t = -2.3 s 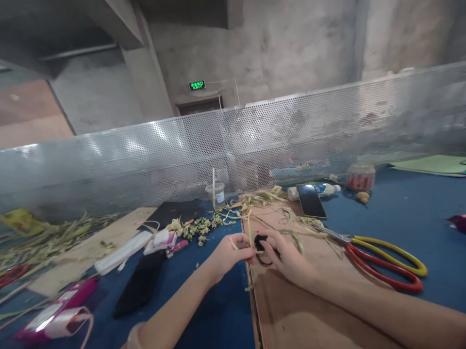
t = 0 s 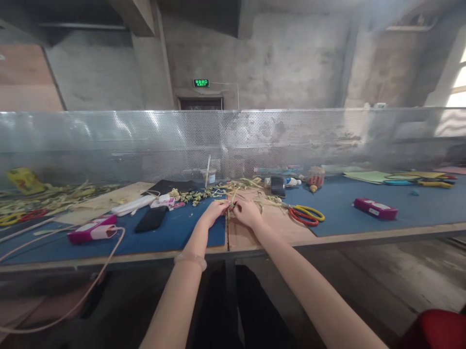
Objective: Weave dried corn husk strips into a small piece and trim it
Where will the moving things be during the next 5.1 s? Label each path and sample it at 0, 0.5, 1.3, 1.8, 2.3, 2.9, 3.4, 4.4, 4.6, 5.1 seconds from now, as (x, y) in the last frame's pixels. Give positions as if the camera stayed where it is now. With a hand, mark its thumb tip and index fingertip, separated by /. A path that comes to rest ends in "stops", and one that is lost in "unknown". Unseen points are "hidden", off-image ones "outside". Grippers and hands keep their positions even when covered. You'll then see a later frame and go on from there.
corn husk weaving with black binder clip: (232, 206) (232, 207) (231, 202) (235, 204) (241, 209) stops
left hand: (233, 204)/(235, 205) (233, 205)/(235, 207) (234, 205)/(234, 204) (235, 205)/(233, 205) (240, 211)/(240, 212) (241, 210)/(237, 210) (242, 211)/(239, 210) (243, 214)/(240, 213) (243, 215)/(239, 213) (242, 211)/(244, 204)
right hand: (236, 208)/(234, 209) (235, 208)/(234, 211) (236, 198)/(233, 206) (234, 205)/(233, 207) (245, 209)/(244, 207) (246, 210)/(247, 209) (244, 213)/(247, 208) (239, 218)/(244, 207) (241, 213)/(244, 207) (248, 208)/(246, 207)

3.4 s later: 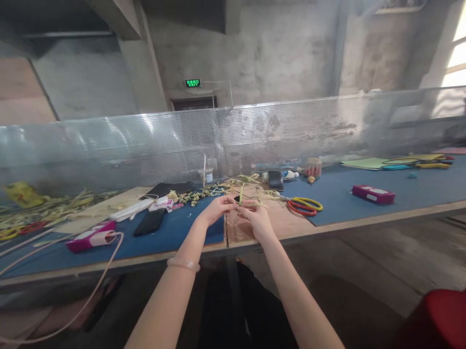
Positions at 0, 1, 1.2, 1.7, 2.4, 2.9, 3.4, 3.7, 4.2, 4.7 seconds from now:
right hand: (239, 208)/(243, 203) (236, 213)/(240, 202) (237, 208)/(240, 202) (244, 203)/(242, 202) (244, 203)/(245, 202) (243, 203)/(242, 203) (244, 203)/(252, 195) (244, 204)/(246, 197) (240, 207)/(239, 197) (248, 201)/(250, 194)

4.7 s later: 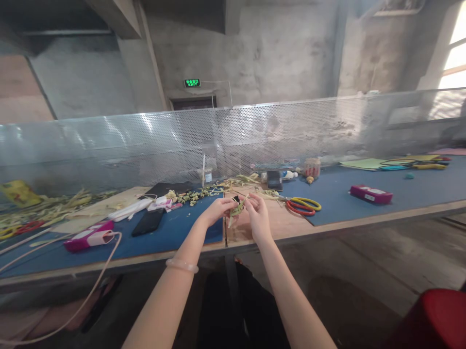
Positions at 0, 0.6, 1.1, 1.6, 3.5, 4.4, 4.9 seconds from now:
left hand: (239, 205)/(238, 209) (236, 206)/(239, 209) (237, 204)/(238, 209) (236, 206)/(237, 207) (231, 197)/(230, 200) (226, 191)/(230, 196) (231, 197)/(236, 199)
right hand: (248, 202)/(249, 194) (236, 210)/(233, 210) (236, 210)/(240, 203) (236, 208)/(238, 203) unknown

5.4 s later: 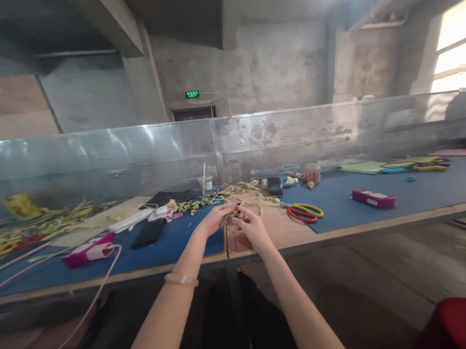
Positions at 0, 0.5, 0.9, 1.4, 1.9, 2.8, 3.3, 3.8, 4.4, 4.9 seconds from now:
right hand: (235, 220)/(235, 206) (236, 223)/(236, 205) (237, 225)/(242, 203) (239, 220)/(239, 204) (237, 224)/(239, 205) (242, 209)/(243, 204) (239, 207)/(239, 210) (236, 209)/(233, 213) (235, 214)/(237, 217) (238, 214)/(240, 217)

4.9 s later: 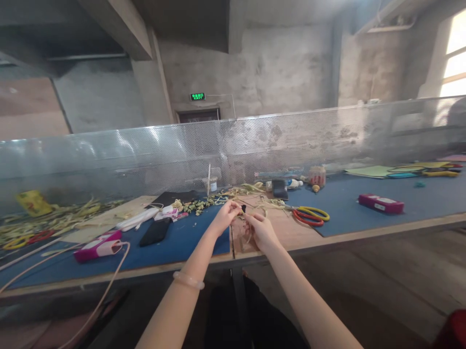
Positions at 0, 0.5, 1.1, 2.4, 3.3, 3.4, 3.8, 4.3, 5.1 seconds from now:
corn husk weaving with black binder clip: (242, 212) (245, 214) (245, 214) (243, 213) (236, 212) (236, 214) (237, 212) (233, 212) (232, 212)
left hand: (243, 208)/(239, 210) (246, 215)/(244, 219) (245, 217)/(245, 218) (245, 215)/(247, 218) (238, 212)/(238, 213) (238, 212)/(238, 214) (238, 212)/(239, 215) (232, 212)/(231, 210) (233, 214)/(233, 212)
right hand: (244, 215)/(246, 218) (248, 211)/(248, 216) (247, 213)/(249, 217) (248, 213)/(247, 214) (237, 212)/(239, 219) (237, 212)/(238, 217) (240, 211)/(241, 216) (232, 221)/(232, 216) (236, 213)/(235, 214)

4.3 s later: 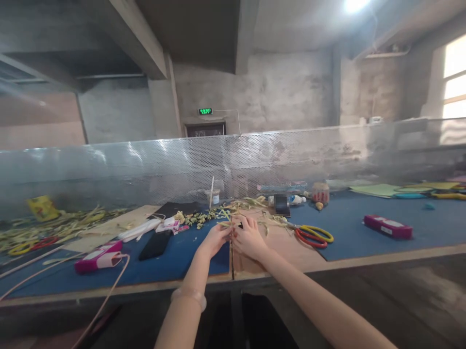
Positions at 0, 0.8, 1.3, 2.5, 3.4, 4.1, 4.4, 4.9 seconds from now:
left hand: (234, 228)/(233, 225) (236, 229)/(236, 227) (238, 234)/(240, 232) (238, 232)/(236, 234) (237, 230)/(236, 232) (239, 233)/(242, 235) (240, 234)/(242, 238) (241, 238)/(242, 239)
right hand: (234, 236)/(234, 232) (239, 228)/(238, 229) (240, 226)/(238, 229) (239, 238)/(239, 233) (241, 234)/(241, 231) (241, 225)/(241, 228) (242, 227)/(243, 231) (241, 230)/(241, 233)

